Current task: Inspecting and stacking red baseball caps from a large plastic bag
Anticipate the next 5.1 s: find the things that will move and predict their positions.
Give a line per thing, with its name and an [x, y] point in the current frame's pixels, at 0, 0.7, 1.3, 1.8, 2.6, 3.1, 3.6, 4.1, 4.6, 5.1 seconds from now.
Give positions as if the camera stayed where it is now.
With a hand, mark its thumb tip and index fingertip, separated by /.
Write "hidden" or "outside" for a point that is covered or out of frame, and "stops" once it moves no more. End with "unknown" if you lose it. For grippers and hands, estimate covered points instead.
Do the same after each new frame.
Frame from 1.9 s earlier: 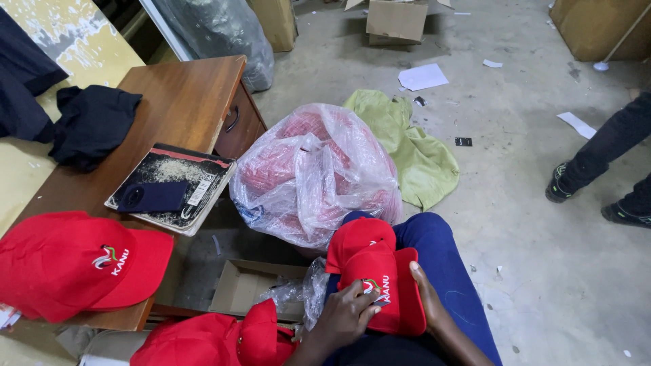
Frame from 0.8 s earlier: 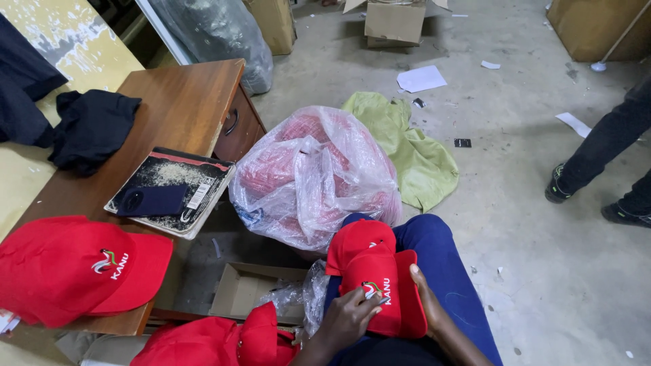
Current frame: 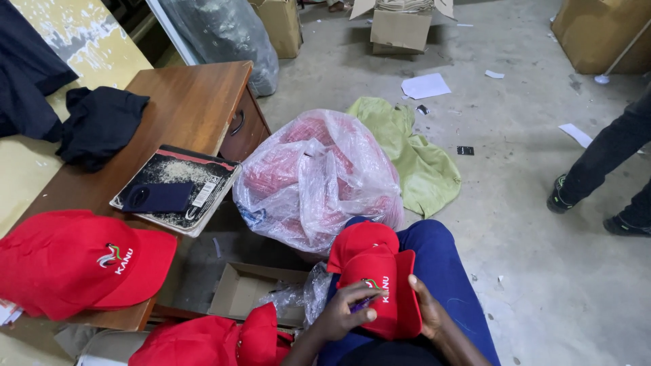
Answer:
purple thread snips: [362, 302] [330, 274] [350, 292] [353, 295] [356, 292] [354, 290] [357, 289] [364, 296] [379, 298] [383, 301]
left hand: [376, 316]/[386, 298] [343, 272]/[344, 255] [349, 297]/[357, 281] [347, 299]/[357, 284] [349, 297]/[358, 284] [350, 294]/[359, 280] [355, 293]/[362, 280] [369, 298]/[365, 267] [377, 308]/[379, 284] [381, 312]/[381, 288]
right hand: [412, 279]/[388, 277] [410, 278]/[389, 280] [424, 318]/[400, 314] unknown

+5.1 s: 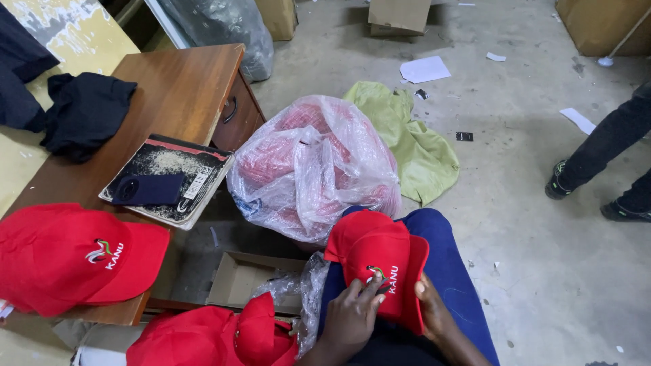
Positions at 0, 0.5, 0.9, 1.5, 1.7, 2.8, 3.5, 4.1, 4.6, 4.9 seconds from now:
red KANU baseball cap: [387, 278] [387, 276] [423, 257] [446, 241] [439, 257] [449, 266] stops
red KANU baseball cap: [355, 228] [355, 228] [354, 242] [361, 238] [346, 231] [345, 238] [362, 233] [373, 241] [378, 242] [370, 251]
purple thread snips: [380, 289] [377, 285] hidden hidden hidden [280, 257] [296, 256] [331, 276] [319, 283] [312, 286]
left hand: [379, 299]/[379, 276] [377, 296]/[377, 271] [342, 260]/[343, 244] [341, 268]/[346, 255] [326, 251]/[326, 249] [293, 244]/[292, 243] [313, 248]/[321, 247] [344, 264]/[344, 257] [353, 280]/[354, 272] [327, 273]/[330, 268]
right hand: [417, 284]/[399, 262] [416, 286]/[398, 265] [469, 275]/[450, 255] [474, 268]/[470, 256] [464, 274]/[458, 262] [397, 260]/[393, 259] [358, 288]/[355, 268] [370, 266]/[363, 246] [438, 221]/[389, 221] [433, 223]/[416, 235]

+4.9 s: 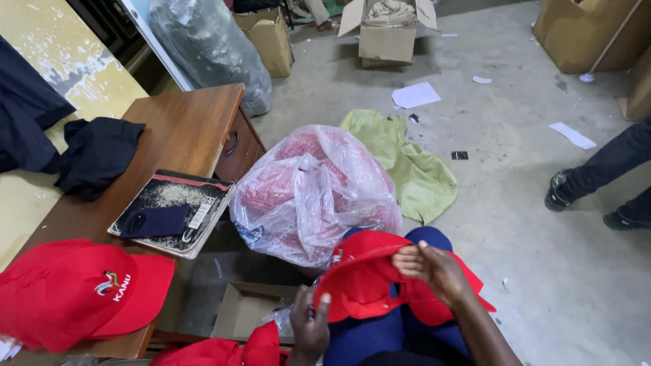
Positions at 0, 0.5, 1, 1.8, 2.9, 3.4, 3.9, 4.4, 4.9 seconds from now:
red KANU baseball cap: [366, 272] [362, 265] [374, 273] [381, 284] stops
purple thread snips: [311, 311] [325, 308] [380, 316] [352, 292] [350, 290] [351, 287] [351, 289] [362, 301] [365, 299]
left hand: [326, 297]/[329, 292] [339, 295]/[340, 293] [392, 320]/[382, 290] [350, 297]/[352, 273] [344, 297]/[353, 280] [345, 295]/[353, 279] [345, 297]/[353, 278] [360, 306]/[364, 288] [359, 305]/[366, 288]
right hand: [428, 239]/[413, 253] [387, 279]/[371, 269] [408, 285]/[386, 279] [423, 299]/[401, 282] [418, 307]/[396, 285] [418, 306]/[394, 288] [416, 305]/[395, 283] [410, 292]/[391, 280] [408, 289]/[392, 276]

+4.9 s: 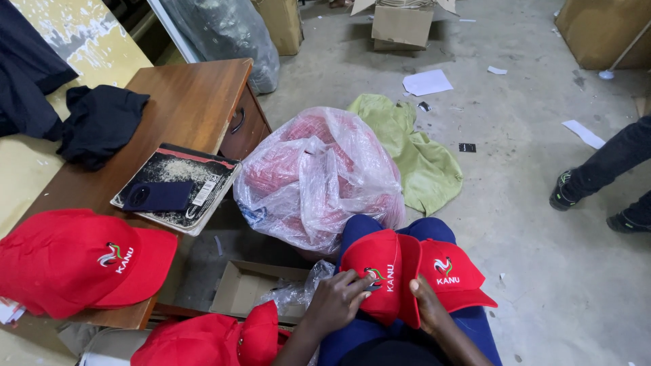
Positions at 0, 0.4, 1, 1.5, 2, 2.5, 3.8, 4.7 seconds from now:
right hand: [413, 281]/[396, 268] [409, 283]/[393, 266] [409, 287]/[393, 269] [412, 282]/[396, 272] [407, 284]/[389, 274] [407, 281]/[392, 273] [406, 285]/[391, 272] [402, 289]/[391, 269]

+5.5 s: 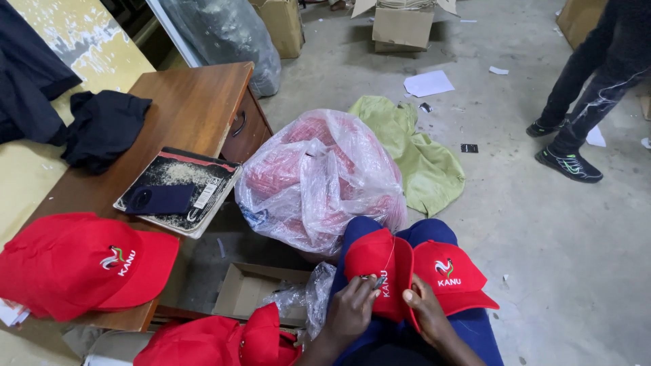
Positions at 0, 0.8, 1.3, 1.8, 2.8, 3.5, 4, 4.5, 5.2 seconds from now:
red KANU baseball cap: [379, 271] [380, 279] [380, 279] [381, 279] [380, 284] [439, 266] [445, 271] [455, 281] [393, 273]
purple thread snips: [375, 286] [379, 297] [380, 296] [381, 295] hidden hidden [202, 209] stops
left hand: [374, 294]/[376, 277] [380, 305]/[381, 288] [378, 304]/[381, 290] [380, 303]/[382, 287] [369, 286]/[379, 261] [205, 200]/[204, 193] [403, 243]/[406, 236] [427, 254]/[421, 242] [378, 231]/[377, 226]
right hand: [405, 291]/[394, 270] [415, 272]/[394, 268] [415, 273]/[395, 270] [416, 275]/[394, 269] [414, 285]/[414, 295] [466, 300]/[448, 288] [466, 307]/[457, 293] [505, 297]/[510, 327] [415, 291]/[424, 273]

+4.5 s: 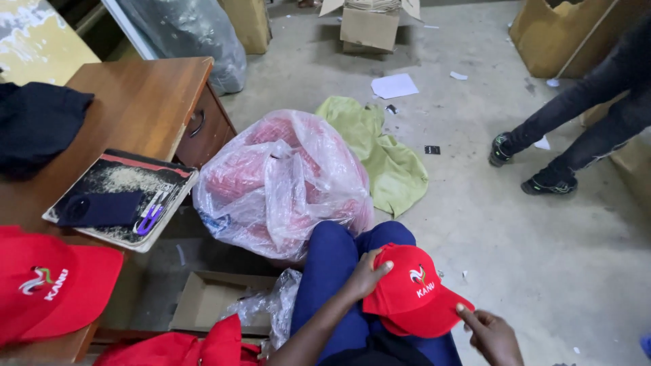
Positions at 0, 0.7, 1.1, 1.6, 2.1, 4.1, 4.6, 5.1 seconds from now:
red KANU baseball cap: [415, 290] [355, 283] [334, 290] [330, 289] [316, 269] hidden hidden hidden
stack of red KANU caps: [46, 285] [46, 285] [46, 285] [46, 285] [31, 286] [345, 301] [340, 307] [334, 304]
left hand: [389, 263]/[385, 250] [341, 240]/[341, 235] [311, 259]/[310, 264] [103, 295]/[102, 297] outside [310, 250]/[309, 254] [310, 260]/[305, 245] [303, 254]/[305, 248]
right hand: [462, 304]/[466, 333] [377, 300]/[387, 282] [356, 301]/[377, 272] [352, 290]/[349, 276] [193, 293]/[191, 296] unknown

